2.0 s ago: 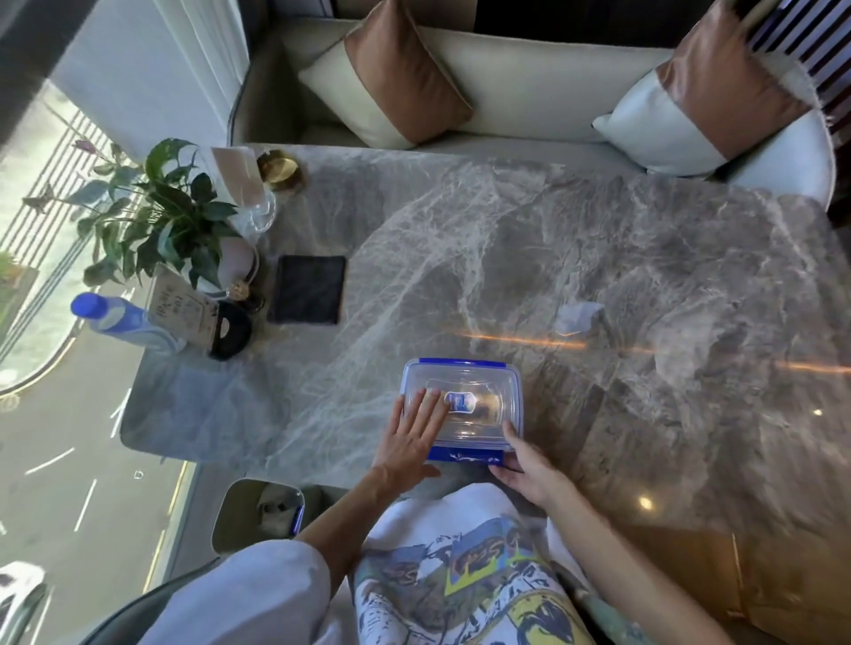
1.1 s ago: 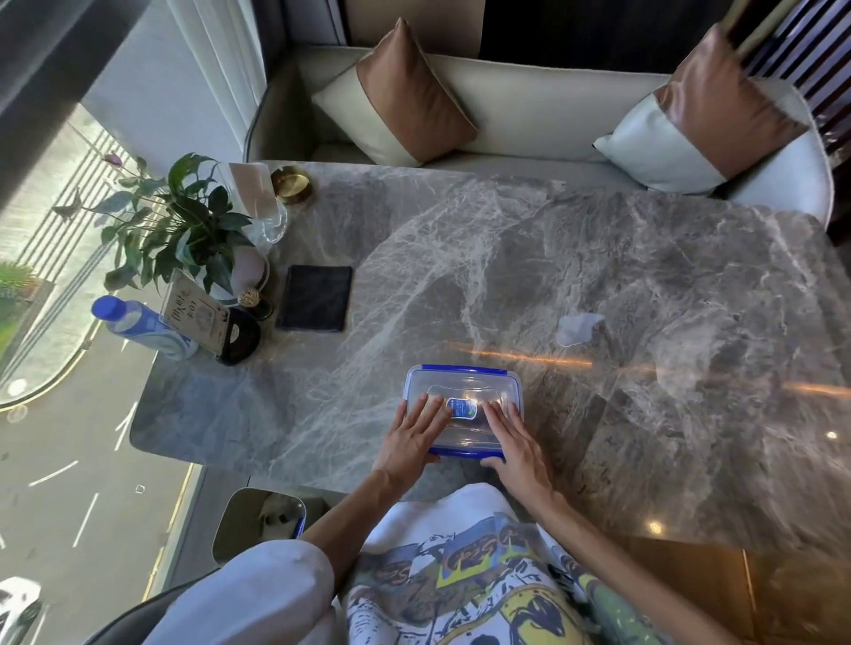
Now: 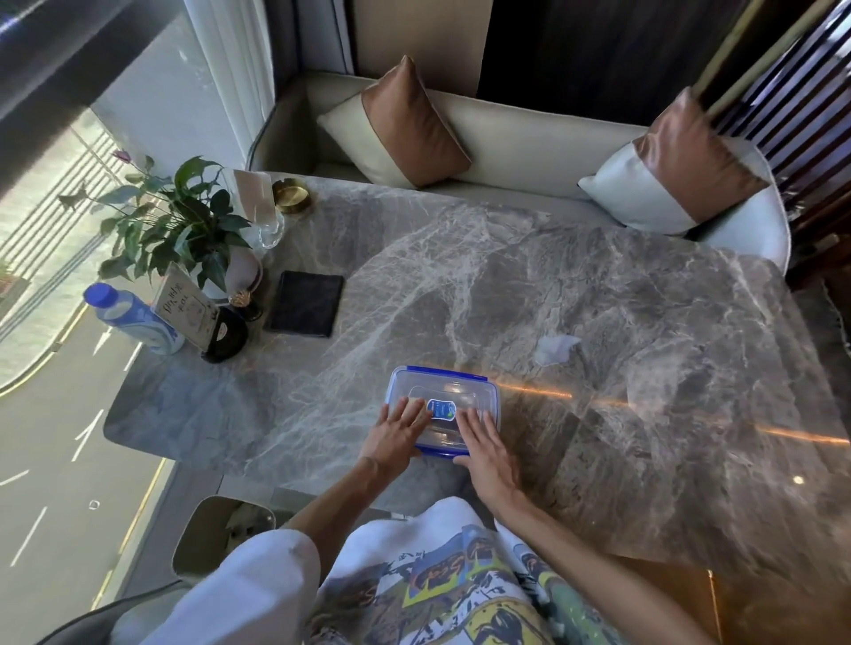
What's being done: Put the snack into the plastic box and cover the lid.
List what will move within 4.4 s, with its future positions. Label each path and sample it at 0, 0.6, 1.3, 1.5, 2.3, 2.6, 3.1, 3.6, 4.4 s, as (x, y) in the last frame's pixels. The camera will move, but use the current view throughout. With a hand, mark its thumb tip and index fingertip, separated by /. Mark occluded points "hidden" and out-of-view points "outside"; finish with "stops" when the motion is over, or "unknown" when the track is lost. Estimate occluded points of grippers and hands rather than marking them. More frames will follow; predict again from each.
clear plastic box with blue-clipped lid: (441, 412) (438, 429) (296, 429) (231, 419) (180, 405) (178, 407) (183, 408) (179, 403) (172, 405)
left hand: (419, 447)/(429, 403) (392, 440)/(395, 434) (221, 441)/(230, 431) (153, 420)/(159, 422) (109, 390)/(91, 374) (153, 435)/(139, 380) (139, 448)/(150, 389) (159, 420)/(161, 373) (177, 397)/(180, 380)
right hand: (456, 452)/(464, 406) (486, 433)/(488, 424) (327, 424)/(343, 410) (258, 415)/(275, 403) (196, 412)/(230, 373) (182, 419)/(202, 368) (186, 416)/(202, 353) (151, 423)/(177, 378) (215, 392)/(224, 378)

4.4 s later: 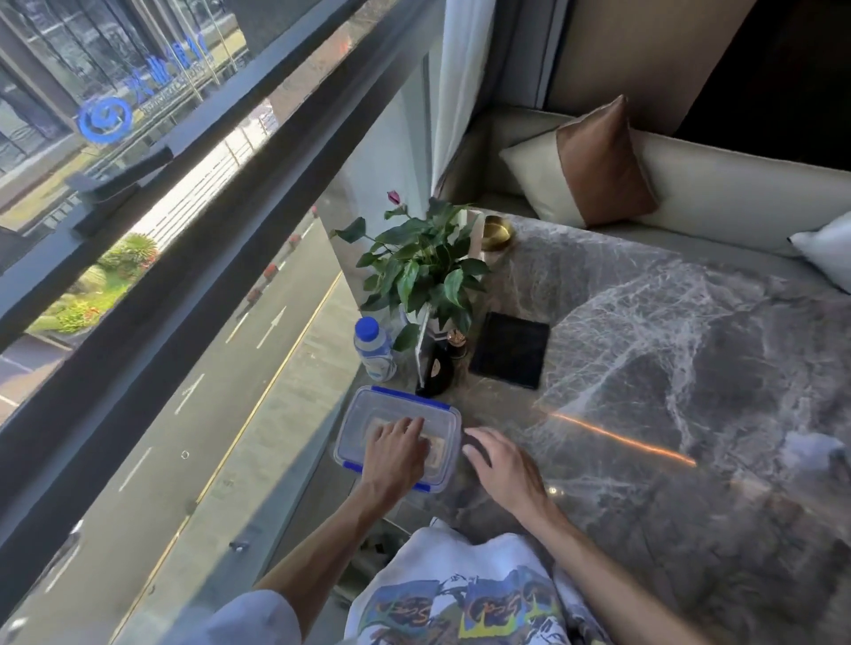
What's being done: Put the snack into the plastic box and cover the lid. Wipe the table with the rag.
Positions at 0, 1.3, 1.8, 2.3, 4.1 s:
dark grey folded rag: (509, 350) (510, 346) (538, 362) (776, 485) outside
left hand: (425, 440)/(421, 420) (535, 357)/(528, 355) (571, 374)/(554, 365) (774, 478)/(771, 487) outside/(837, 448)
right hand: (468, 445)/(468, 428) (582, 381)/(578, 379) (613, 391)/(605, 393) (799, 477)/(793, 487) outside

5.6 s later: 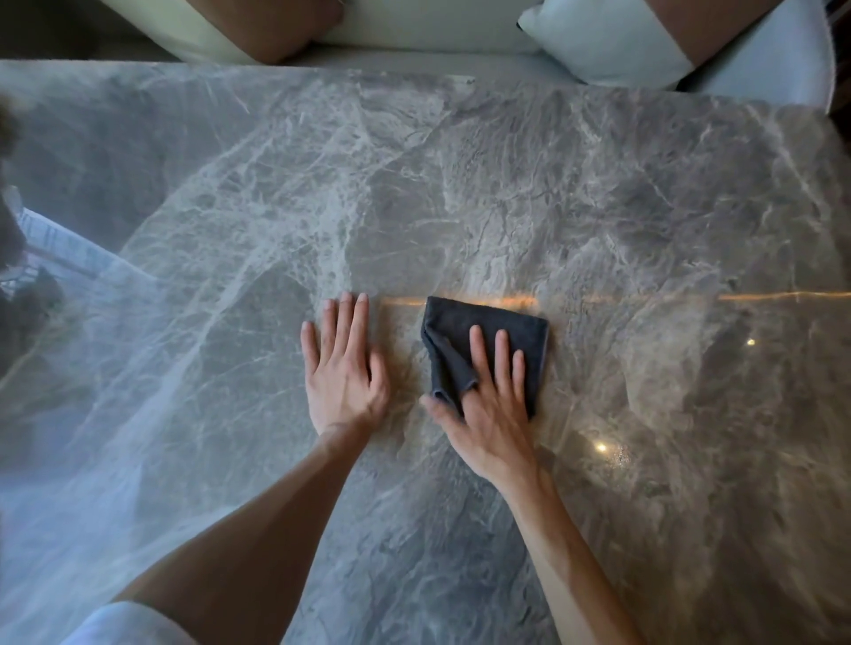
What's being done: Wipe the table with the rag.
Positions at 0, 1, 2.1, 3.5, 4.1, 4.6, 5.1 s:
dark grey folded rag: (484, 356) (485, 321) (466, 399) (479, 439) (608, 439) (616, 433) (649, 340)
right hand: (428, 395)/(450, 337) (441, 308)/(467, 273) (430, 410)/(428, 365) (440, 450)/(438, 404) (570, 431)/(578, 389) (576, 435)/(576, 389) (608, 325)/(618, 290)

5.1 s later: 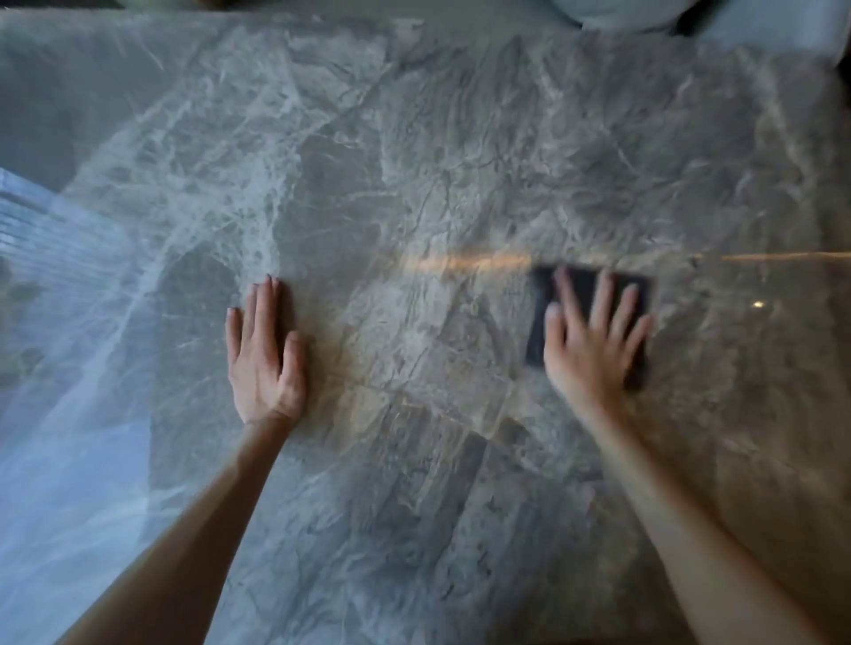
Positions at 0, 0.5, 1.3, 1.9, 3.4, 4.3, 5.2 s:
dark grey folded rag: (589, 326) (346, 574) (476, 633) (204, 524) outside outside outside
left hand: (290, 332)/(269, 282) (179, 400)/(145, 340) (402, 560)/(436, 558) outside/(73, 466) outside outside outside
right hand: (549, 309)/(562, 271) (325, 600)/(304, 608) (458, 585)/(436, 624) (187, 389)/(145, 451) outside outside outside

